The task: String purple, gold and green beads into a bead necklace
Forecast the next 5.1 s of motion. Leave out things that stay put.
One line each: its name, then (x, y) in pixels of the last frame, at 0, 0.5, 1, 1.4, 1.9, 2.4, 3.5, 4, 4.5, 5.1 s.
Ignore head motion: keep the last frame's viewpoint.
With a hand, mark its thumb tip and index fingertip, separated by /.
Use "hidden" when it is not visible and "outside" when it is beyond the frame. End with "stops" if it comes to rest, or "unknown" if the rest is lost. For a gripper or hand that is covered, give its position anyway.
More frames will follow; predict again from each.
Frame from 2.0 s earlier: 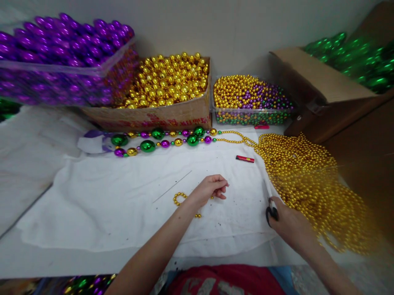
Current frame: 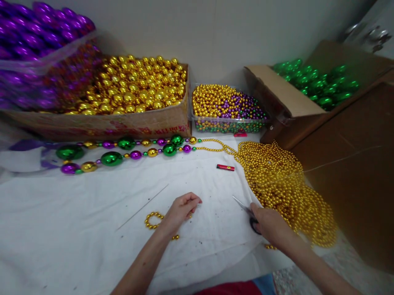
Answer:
short strand of small gold beads on thread: (158, 220) (157, 220) (165, 235) (167, 234) (152, 226) (157, 226) (149, 228) (150, 227) (158, 223) (161, 221)
left hand: (201, 201)/(200, 204) (199, 200)/(198, 204) (181, 194)/(182, 197) (175, 199)/(177, 201) (194, 192)/(194, 196) (203, 199)/(203, 202) (204, 204)/(207, 209) (191, 209)/(194, 215) (193, 202)/(194, 202) (201, 205)/(198, 207)
right hand: (260, 222)/(252, 213) (248, 189)/(247, 195) unknown

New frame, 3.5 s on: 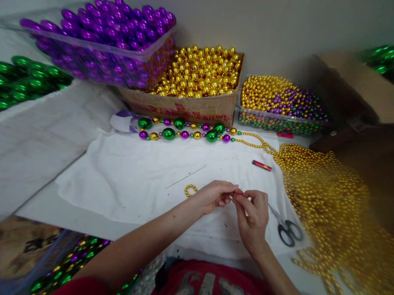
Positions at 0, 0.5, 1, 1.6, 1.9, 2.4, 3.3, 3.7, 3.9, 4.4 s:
short strand of small gold beads on thread: (193, 191) (192, 191) (198, 191) stops
left hand: (241, 188)/(241, 194) (225, 190)/(227, 196) (228, 184)/(228, 184) (234, 190)/(230, 191) (233, 189)/(230, 190) (234, 191)/(232, 192) (235, 192)/(232, 193) (234, 188)/(232, 188) (233, 189)/(233, 189) (229, 193)/(229, 195)
right hand: (240, 200)/(233, 197) (231, 195)/(226, 198) (235, 183)/(233, 186) (235, 184)/(232, 187) (235, 185)/(234, 182) (235, 185)/(235, 188) (234, 184)/(233, 188) (237, 192)/(236, 190) (235, 192)/(233, 192) (233, 195)/(231, 198)

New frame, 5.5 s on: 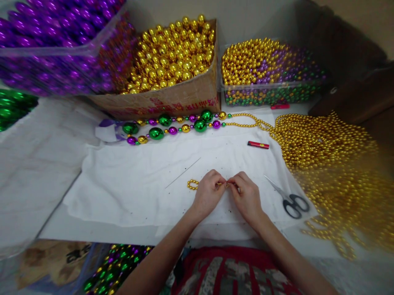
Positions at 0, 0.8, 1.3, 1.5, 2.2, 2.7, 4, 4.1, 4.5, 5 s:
short strand of small gold beads on thread: (195, 184) (205, 191) (198, 185) stops
left hand: (224, 184)/(226, 188) (227, 190)/(226, 190) (231, 187)/(228, 187) (231, 186)/(228, 187) (229, 186)/(228, 188) (231, 186)/(230, 186) (233, 182)/(231, 185) (234, 185)/(233, 186) (233, 191)/(234, 193) (239, 181)/(239, 182)
right hand: (232, 183)/(227, 186) (229, 186)/(229, 189) (233, 184)/(229, 185) (234, 185)/(229, 185) (233, 185)/(232, 187) (234, 185)/(232, 186) (240, 178)/(239, 181) (244, 175)/(243, 177) (249, 171)/(248, 174) (239, 176)/(236, 176)

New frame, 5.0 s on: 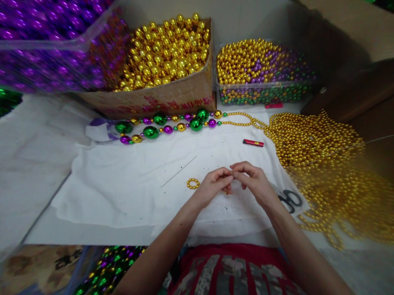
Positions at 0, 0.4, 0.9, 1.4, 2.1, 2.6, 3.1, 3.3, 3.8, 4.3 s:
short strand of small gold beads on thread: (196, 184) (198, 185) (198, 184) (210, 184) (221, 180) (227, 174) (242, 192) (246, 190) (258, 174) (247, 177)
left hand: (235, 178)/(234, 179) (226, 173)/(224, 176) (229, 176)/(226, 180) (228, 161)/(228, 162) (230, 208)/(228, 216) (202, 184)/(200, 188) (210, 182)/(208, 186) (224, 190)/(221, 194) (237, 188)/(239, 191) (216, 180)/(220, 179)
right hand: (234, 173)/(232, 174) (238, 185)/(239, 191) (253, 177)/(251, 182) (252, 210)/(249, 212) (296, 228)/(284, 221) unknown

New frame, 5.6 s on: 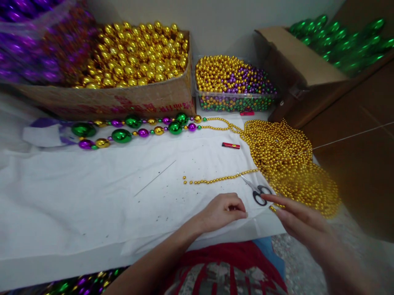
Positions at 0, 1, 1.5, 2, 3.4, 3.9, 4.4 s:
black-handled scissors: (258, 191) (258, 191) (258, 191) (255, 187) (267, 216) (260, 197) (265, 206)
left hand: (247, 217)/(244, 219) (226, 185)/(227, 187) (242, 208)/(239, 213) (233, 196)/(231, 200) (222, 194)/(220, 197) (216, 190)/(215, 193) (218, 185)/(216, 190)
right hand: (277, 212)/(265, 198) (231, 193)/(229, 196) (251, 207)/(252, 217) (264, 195)/(259, 184) (272, 219)/(264, 208) (269, 203)/(263, 197) (240, 188)/(235, 191)

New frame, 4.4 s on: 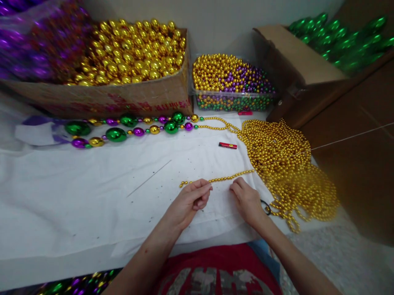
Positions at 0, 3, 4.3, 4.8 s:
short strand of small gold beads on thread: (218, 179) (225, 192) (219, 195) (219, 195)
left hand: (212, 186)/(211, 190) (84, 172)/(93, 179) (174, 243)/(182, 241) (159, 171)/(159, 172)
right hand: (236, 189)/(231, 192) (193, 193)/(189, 190) unknown

